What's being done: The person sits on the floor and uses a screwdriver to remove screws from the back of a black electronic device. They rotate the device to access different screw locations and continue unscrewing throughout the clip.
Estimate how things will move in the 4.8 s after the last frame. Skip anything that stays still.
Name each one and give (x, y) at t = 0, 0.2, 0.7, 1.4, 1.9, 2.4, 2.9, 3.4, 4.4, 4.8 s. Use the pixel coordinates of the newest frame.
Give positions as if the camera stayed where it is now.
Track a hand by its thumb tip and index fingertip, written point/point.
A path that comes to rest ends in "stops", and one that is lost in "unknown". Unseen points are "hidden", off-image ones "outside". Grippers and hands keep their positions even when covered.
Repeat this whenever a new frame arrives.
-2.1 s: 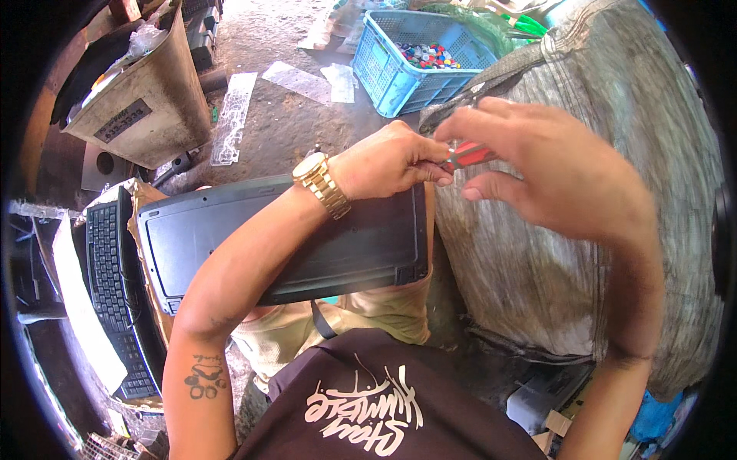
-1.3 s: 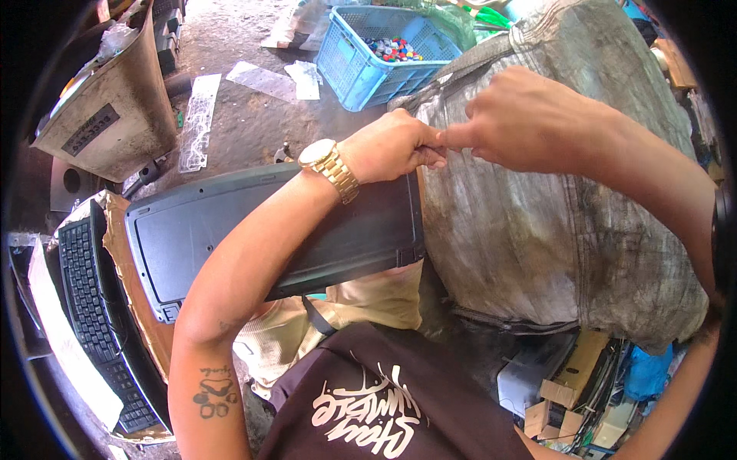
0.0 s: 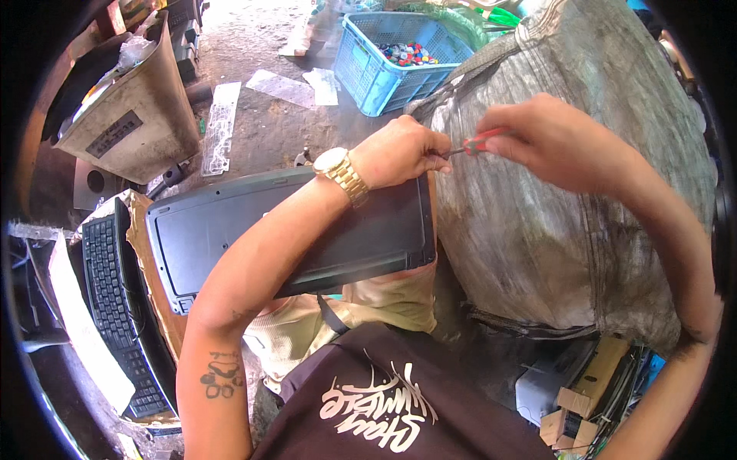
red-handled screwdriver: (474, 145) (475, 141) (464, 140) (463, 139) (465, 139) (459, 137) (472, 144) (462, 140) (540, 191) (496, 209)
left hand: (443, 163)/(445, 151) (449, 160)/(453, 149) (448, 160)/(444, 148) (441, 161)/(440, 147) (447, 161)/(441, 144) (447, 157)/(441, 146) (450, 166)/(452, 148) (435, 162)/(450, 141) (228, 103)/(241, 51) (408, 170)/(374, 158)
right hand: (500, 153)/(484, 136) (508, 145)/(500, 131) (487, 143)/(485, 125) (498, 150)/(492, 133) (498, 136)/(504, 129) (489, 142)/(482, 128) (508, 157)/(496, 133) (502, 155)/(482, 141) (563, 206)/(577, 187) (515, 224)/(515, 205)

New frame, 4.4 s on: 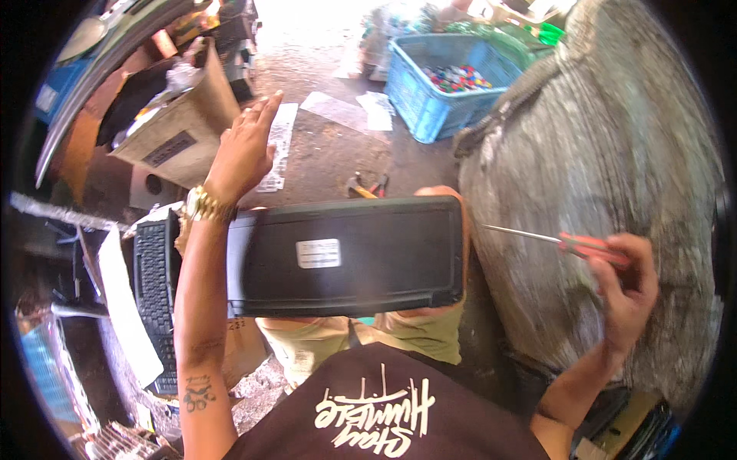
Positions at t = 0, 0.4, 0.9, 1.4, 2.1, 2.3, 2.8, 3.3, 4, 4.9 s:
red-handled screwdriver: (570, 244) (511, 268) (510, 233) (497, 221) (498, 215) (490, 212) (496, 209) (505, 210) (507, 215) (504, 222)
left hand: (269, 139)/(277, 91) (438, 214)/(407, 199) (420, 176)/(392, 170) (424, 178)/(404, 159) (465, 219)/(472, 215) (464, 223)/(477, 218) (478, 222)/(489, 212) (483, 224)/(481, 213) (484, 229)/(480, 214) (480, 225)/(486, 212)
right hand: (594, 262)/(610, 241) (530, 285)/(529, 265) (533, 253)/(538, 232) (514, 229)/(525, 218) (527, 243)/(509, 226) (504, 225)/(489, 185) (493, 211)/(499, 206) (512, 211)/(512, 217) (506, 228)/(512, 209) (501, 250)/(509, 223)

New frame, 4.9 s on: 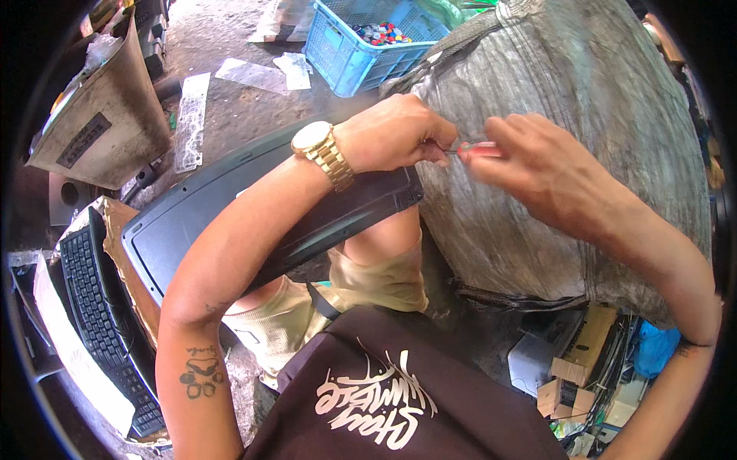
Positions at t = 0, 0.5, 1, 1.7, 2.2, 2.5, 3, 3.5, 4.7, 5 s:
red-handled screwdriver: (470, 151) (465, 143) (470, 147) (468, 137) (463, 140) (465, 142) (468, 138) (505, 190) (484, 212) (484, 210)
left hand: (441, 158)/(443, 146) (451, 158)/(449, 150) (443, 163)/(443, 149) (442, 155)/(449, 144) (442, 160)/(438, 147) (438, 156)/(444, 147) (441, 163)/(440, 146) (401, 162)/(406, 151) (406, 128)/(378, 103) (410, 128)/(381, 105)
right hand: (480, 174)/(481, 149) (486, 158)/(473, 135) (512, 154)/(496, 134) (506, 149)/(487, 132) (503, 153)/(491, 134) (501, 156)/(482, 136) (492, 159)/(472, 122) (526, 202)/(524, 184) (499, 223)/(488, 203) (483, 219)/(474, 212)

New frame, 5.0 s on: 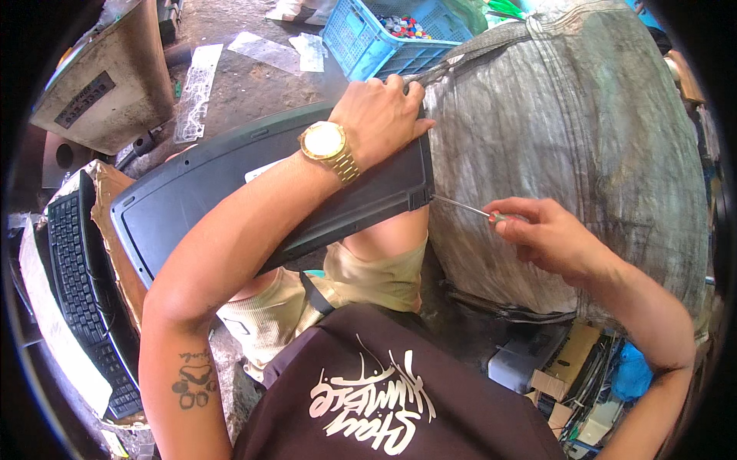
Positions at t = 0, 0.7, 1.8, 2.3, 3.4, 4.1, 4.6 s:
black keyboard with white label: (274, 193) (272, 187) (272, 187) (272, 187) (272, 187) (272, 187) outside
red-handled screwdriver: (496, 217) (484, 207) (490, 204) (506, 214) (437, 217) (464, 203) (451, 65)
left hand: (430, 124)/(403, 96) (452, 209)/(461, 205) (461, 219)/(472, 207) (459, 212)/(479, 203) (335, 56)/(321, 38) (103, 202)/(101, 194) unknown
right hand: (496, 227)/(485, 218) (512, 226)/(487, 207) (524, 252)/(513, 210) (523, 241)/(521, 209) (439, 233)/(447, 214) (451, 191)/(450, 174) (471, 32)/(476, 19)

